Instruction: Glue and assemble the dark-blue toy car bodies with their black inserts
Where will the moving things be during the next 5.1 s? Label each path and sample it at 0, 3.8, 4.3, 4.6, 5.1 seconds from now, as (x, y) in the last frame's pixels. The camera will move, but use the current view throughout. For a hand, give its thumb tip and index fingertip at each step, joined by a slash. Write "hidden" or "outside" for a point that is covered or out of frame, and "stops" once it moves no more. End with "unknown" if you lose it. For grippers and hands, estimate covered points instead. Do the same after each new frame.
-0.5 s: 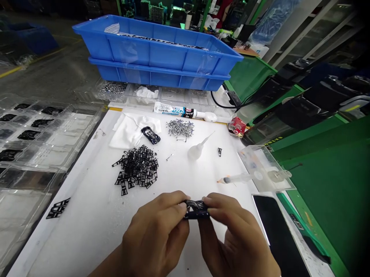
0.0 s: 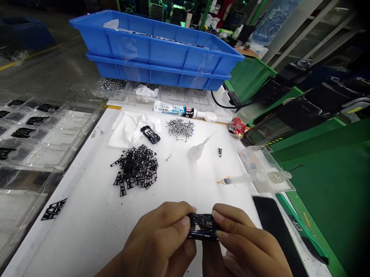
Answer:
small silver part: (169, 157) (169, 157) (176, 166) (182, 173) (198, 193)

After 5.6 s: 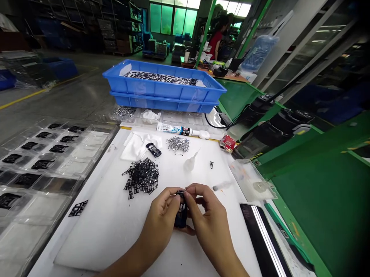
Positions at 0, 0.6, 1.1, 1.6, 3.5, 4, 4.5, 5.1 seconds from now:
white squeeze glue bottle: (190, 164) (190, 164) (190, 164) (189, 164) (235, 222) (240, 225) (238, 223) (183, 172)
left hand: (183, 192)/(188, 192) (182, 196)/(185, 202) (185, 202)/(187, 205) (185, 203)/(185, 209) (186, 207)/(190, 208) (183, 204)/(188, 207) (183, 203)/(187, 206) (188, 209)/(190, 217)
right hand: (187, 194)/(187, 195) (238, 218)/(247, 209) (239, 231)/(241, 223) (188, 163)/(191, 153) (222, 201)/(230, 232) (226, 200)/(234, 227) (227, 201)/(241, 226) (186, 180)/(187, 166)

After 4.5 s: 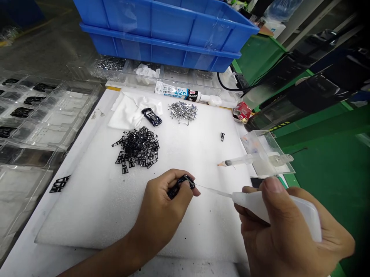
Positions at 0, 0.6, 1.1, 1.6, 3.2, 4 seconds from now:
dark-blue toy car body: (180, 185) (184, 192) (185, 190) (185, 189) (182, 188) (182, 187)
white squeeze glue bottle: (279, 209) (190, 142) (194, 136) stops
thin metal rod: (298, 152) hidden hidden (242, 179) (311, 155) (311, 155)
left hand: (191, 179)/(195, 182) (198, 186)/(199, 194) (197, 185)/(201, 192) (196, 182)/(200, 188) (194, 183)/(195, 187) (194, 182)/(196, 187)
right hand: (263, 180)/(277, 211) (195, 153)/(196, 135) unknown

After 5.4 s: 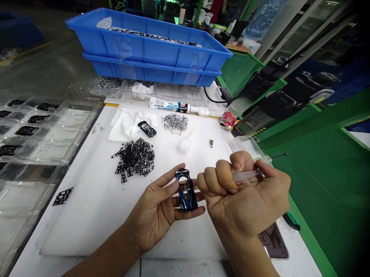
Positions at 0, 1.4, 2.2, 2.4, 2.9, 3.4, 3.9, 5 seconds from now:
dark-blue toy car body: (186, 190) (185, 188) (185, 187) (181, 185) (214, 272) (196, 253) (192, 248) (180, 184)
clear syringe with orange tip: (240, 178) (234, 178) (234, 192) (209, 160) (207, 159) (207, 159) hidden (234, 175)
left hand: (180, 182)/(185, 166) (180, 181)/(185, 165) (178, 178)/(181, 164) (177, 177)/(178, 164) (201, 273)/(234, 262) (184, 249)/(216, 223) (180, 232)/(207, 208) (174, 177)/(177, 159)
right hand: (262, 156)/(243, 172) (245, 157)/(233, 176) (263, 166)/(231, 186) (243, 146)/(218, 147) (195, 182)/(191, 182) (156, 174)/(151, 173) (185, 164)/(195, 160) (252, 148)/(233, 169)

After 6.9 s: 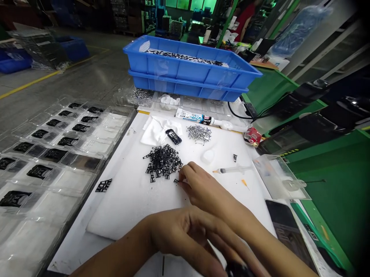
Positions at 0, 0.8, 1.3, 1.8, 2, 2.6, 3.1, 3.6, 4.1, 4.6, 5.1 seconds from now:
dark-blue toy car body: (237, 269) (203, 183) (205, 184) (199, 181) (201, 188) (207, 195) (207, 191) (227, 217) (227, 217) (223, 222) (229, 225)
small black insert: (176, 181) (206, 182) (205, 184) (199, 183) (201, 190) (208, 197) (217, 205) (228, 214) (228, 215) (225, 219) (230, 223)
left hand: outside/(266, 275) (198, 177)/(196, 162) (200, 179)/(199, 165) (197, 175)/(192, 163) (203, 179)/(195, 169) (208, 188)/(203, 178) (207, 194)/(209, 180) (213, 215)/(226, 215) (207, 216)/(225, 216) unknown
right hand: (187, 181)/(185, 182) (223, 200)/(215, 187) (219, 200)/(210, 187) (216, 212)/(216, 188) (251, 229)/(275, 219) (267, 240)/(269, 230) (214, 197)/(214, 202) (231, 221)/(244, 215) (236, 225)/(241, 214) (230, 230)/(222, 217) (237, 236)/(237, 224)

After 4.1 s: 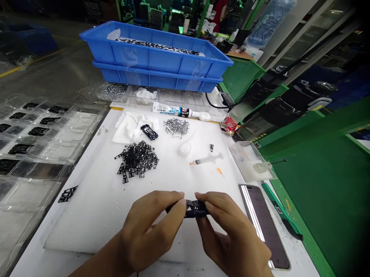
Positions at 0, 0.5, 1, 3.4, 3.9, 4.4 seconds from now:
dark-blue toy car body: (192, 209) (193, 213) (194, 217) hidden hidden hidden
small black insert: (193, 206) (194, 210) (195, 214) hidden hidden hidden
right hand: (204, 214)/(202, 205) (200, 220)/(190, 209) (207, 225)/(201, 214) unknown

